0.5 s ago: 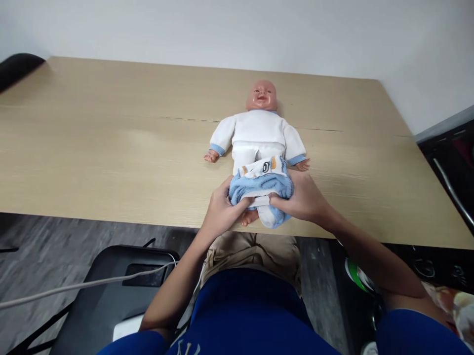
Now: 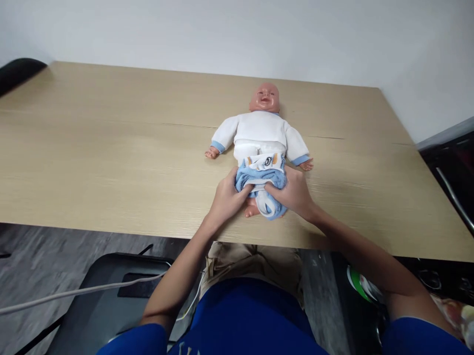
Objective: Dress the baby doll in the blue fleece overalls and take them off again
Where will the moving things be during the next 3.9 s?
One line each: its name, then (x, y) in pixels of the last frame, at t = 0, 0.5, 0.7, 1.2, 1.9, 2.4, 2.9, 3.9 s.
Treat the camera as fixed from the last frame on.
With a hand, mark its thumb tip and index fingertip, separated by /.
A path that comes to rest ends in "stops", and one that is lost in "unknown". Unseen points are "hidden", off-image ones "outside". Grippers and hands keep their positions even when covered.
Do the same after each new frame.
blue fleece overalls: (262, 181) (259, 200) (256, 205) (256, 206) (252, 183) (261, 182) (265, 187) (272, 189)
left hand: (250, 184)/(248, 178) (241, 201)/(237, 195) (239, 210)/(234, 204) (240, 212)/(239, 201) (235, 188)/(236, 183) (236, 192)/(234, 161) (265, 177)/(260, 168) (279, 180)/(284, 176)
right hand: (265, 183)/(271, 178) (256, 201)/(270, 200) (253, 207)/(264, 206) (258, 206)/(259, 197) (258, 195)/(256, 187) (276, 176)/(275, 168) (281, 174)/(278, 166) (286, 195)/(288, 195)

